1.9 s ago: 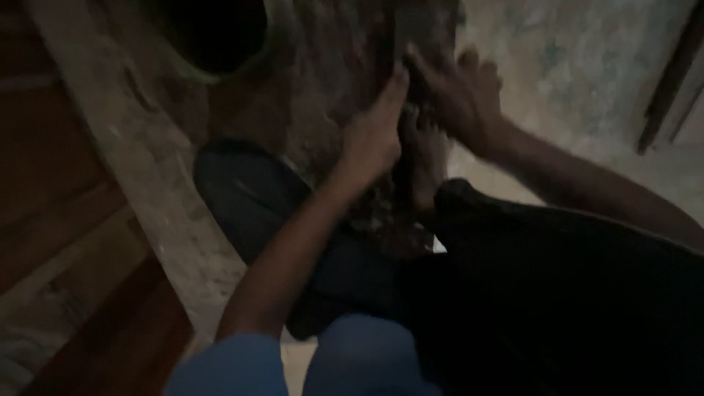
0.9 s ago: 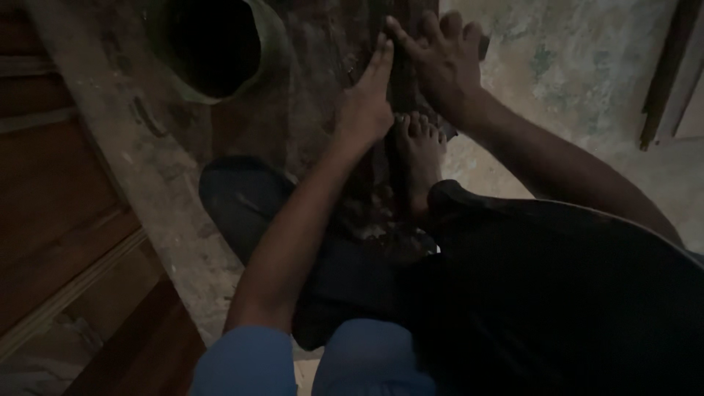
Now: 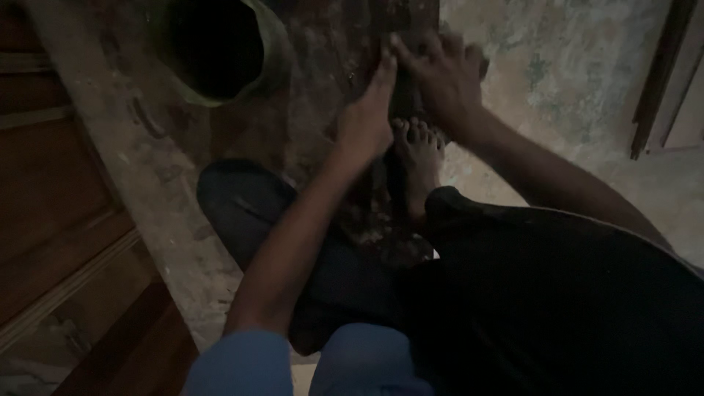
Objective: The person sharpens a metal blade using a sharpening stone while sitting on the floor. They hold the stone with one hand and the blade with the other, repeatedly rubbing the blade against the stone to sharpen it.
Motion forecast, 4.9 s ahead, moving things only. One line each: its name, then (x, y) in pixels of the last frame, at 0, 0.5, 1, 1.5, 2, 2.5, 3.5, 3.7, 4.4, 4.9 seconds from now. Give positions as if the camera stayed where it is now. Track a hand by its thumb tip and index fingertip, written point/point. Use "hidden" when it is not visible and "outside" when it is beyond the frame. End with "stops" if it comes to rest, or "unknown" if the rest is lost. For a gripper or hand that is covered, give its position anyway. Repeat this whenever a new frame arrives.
slotted metal plane blade: (431, 64) (434, 75) (433, 79) (435, 52) (433, 44) (434, 87) (430, 70) (423, 91) (427, 78) (424, 40)
left hand: (375, 131)/(389, 67) (379, 134)/(391, 71) (375, 131)/(394, 67) (380, 115)/(395, 53) (383, 114)/(391, 53) (382, 145)/(395, 93) (419, 129)/(406, 67) (430, 138)/(404, 71) (391, 138)/(407, 85) (401, 102)/(400, 34)
right hand: (425, 79)/(398, 52) (426, 90)/(394, 57) (428, 84)/(398, 53) (426, 75)/(399, 46) (423, 69)/(401, 41) (426, 111)/(398, 80) (410, 79)/(409, 45) (408, 102)/(403, 73) (421, 88)/(410, 67) (417, 64)/(401, 38)

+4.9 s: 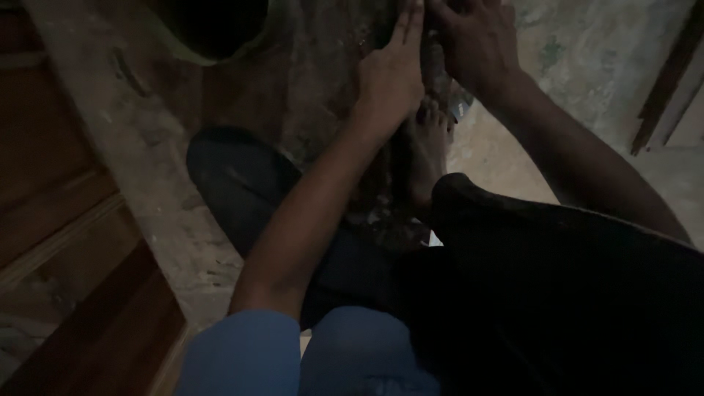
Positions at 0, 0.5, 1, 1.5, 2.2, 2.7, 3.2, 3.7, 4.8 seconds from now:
slotted metal plane blade: (442, 11) (452, 41) (447, 50) (439, 61) (434, 21) (436, 25) (437, 53) (434, 17) (441, 74)
left hand: (410, 81)/(416, 2) (403, 92)/(410, 29) (376, 93)/(406, 39) (401, 113)/(424, 68) (419, 108)/(413, 31) (411, 98)/(407, 30) (394, 116)/(420, 61) (401, 101)/(401, 29) (374, 141)/(396, 81)
right hand: (431, 39)/(416, 7) (439, 57)/(420, 17) (442, 65)/(418, 35) (432, 86)/(417, 40) (414, 42)/(421, 13) (424, 38)/outside (425, 73)/(417, 39) (430, 52)/(413, 4) (429, 87)/(409, 55)

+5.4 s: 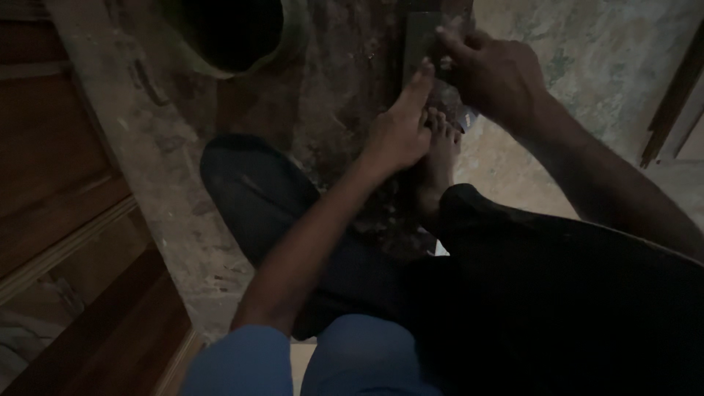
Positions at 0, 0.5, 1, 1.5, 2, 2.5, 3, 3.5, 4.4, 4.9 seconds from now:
slotted metal plane blade: (451, 59) (445, 47) (440, 67) (441, 75) (444, 67) (447, 74) (452, 91) (447, 67) (452, 75) (440, 99)
left hand: (416, 131)/(421, 75) (426, 127)/(420, 55) (422, 144)/(414, 71) (407, 136)/(417, 79) (417, 122)/(424, 75) (396, 132)/(416, 63) (384, 136)/(407, 82) (390, 126)/(410, 65) (415, 130)/(435, 79) (432, 163)/(423, 96)
right hand: (449, 73)/(441, 32) (426, 64)/(431, 27) (427, 76)/(429, 44) (436, 98)/(430, 55) (445, 85)/(436, 44) (442, 98)/(417, 52) (441, 93)/(415, 58) (432, 88)/(415, 59) (458, 93)/(436, 53) (436, 119)/(427, 81)

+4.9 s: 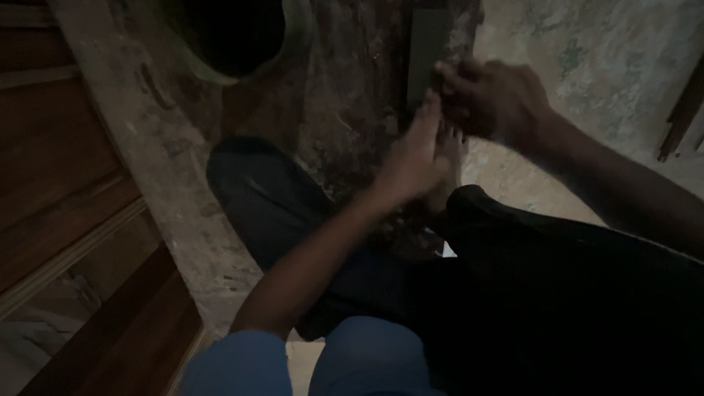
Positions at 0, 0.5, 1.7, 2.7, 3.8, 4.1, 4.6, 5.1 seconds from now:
slotted metal plane blade: (451, 88) (452, 85) hidden (465, 75) (454, 47) (449, 76) (451, 66) (459, 26)
left hand: (442, 156)/(433, 85) (461, 133)/(439, 53) (417, 92)/(432, 18) (397, 117)/(423, 59) (438, 122)/(430, 50) (416, 145)/(419, 78) (423, 118)/(433, 72) (424, 97)/(429, 20)
right hand: (446, 110)/(437, 69) (442, 88)/(434, 45) (452, 48)/(438, 23) (453, 80)/(435, 50) (443, 60)/(442, 29) (444, 97)/(437, 56) (454, 80)/(442, 39) (458, 52)/(448, 14)

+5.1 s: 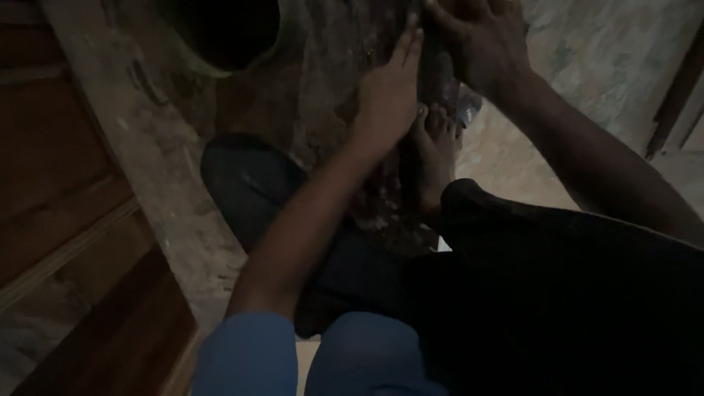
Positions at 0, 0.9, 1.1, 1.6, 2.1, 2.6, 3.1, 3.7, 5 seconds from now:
slotted metal plane blade: (449, 20) (454, 56) (444, 29) outside hidden hidden hidden outside outside
green round water container: (229, 26) (229, 26) (229, 26) outside outside outside outside outside (194, 36)
left hand: (416, 90)/(420, 14) (407, 113)/(423, 70) (330, 84)/(324, 75) (230, 26)/outside (271, 26)/outside (262, 33)/outside (252, 20)/outside (239, 0)/outside (183, 32)/outside
right hand: (448, 47)/(437, 8) (453, 78)/(426, 46) (447, 56)/(412, 13) (304, 15)/outside (288, 13)/outside (292, 13)/(291, 5) (302, 17)/(309, 11) outside (296, 3)/outside

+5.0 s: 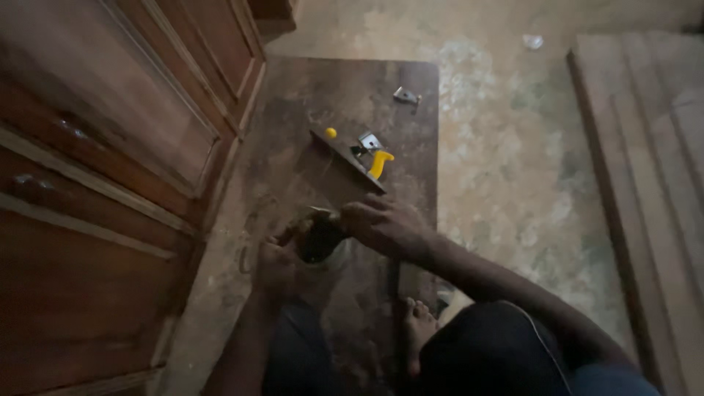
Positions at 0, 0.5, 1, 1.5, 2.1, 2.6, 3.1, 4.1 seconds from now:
slotted metal plane blade: (330, 223) (343, 181) (366, 228) (375, 249) (373, 261) (372, 273) (382, 298) (376, 285)
green round water container: (319, 238) (291, 237) stops
left hand: (313, 236)/(317, 221) (326, 247)/(327, 243) (313, 241)/(323, 220) (332, 272)/(339, 255) (325, 275)/(336, 241) (317, 269)/(331, 260) (330, 309)/(352, 270) (323, 287)/(350, 253)
right hand: (360, 235)/(339, 223) (372, 209)/(344, 171) (386, 244)/(354, 213) (389, 263)/(364, 228) (389, 276)/(361, 239) (385, 286)/(352, 255) (395, 297)/(385, 300) (391, 286)/(377, 279)

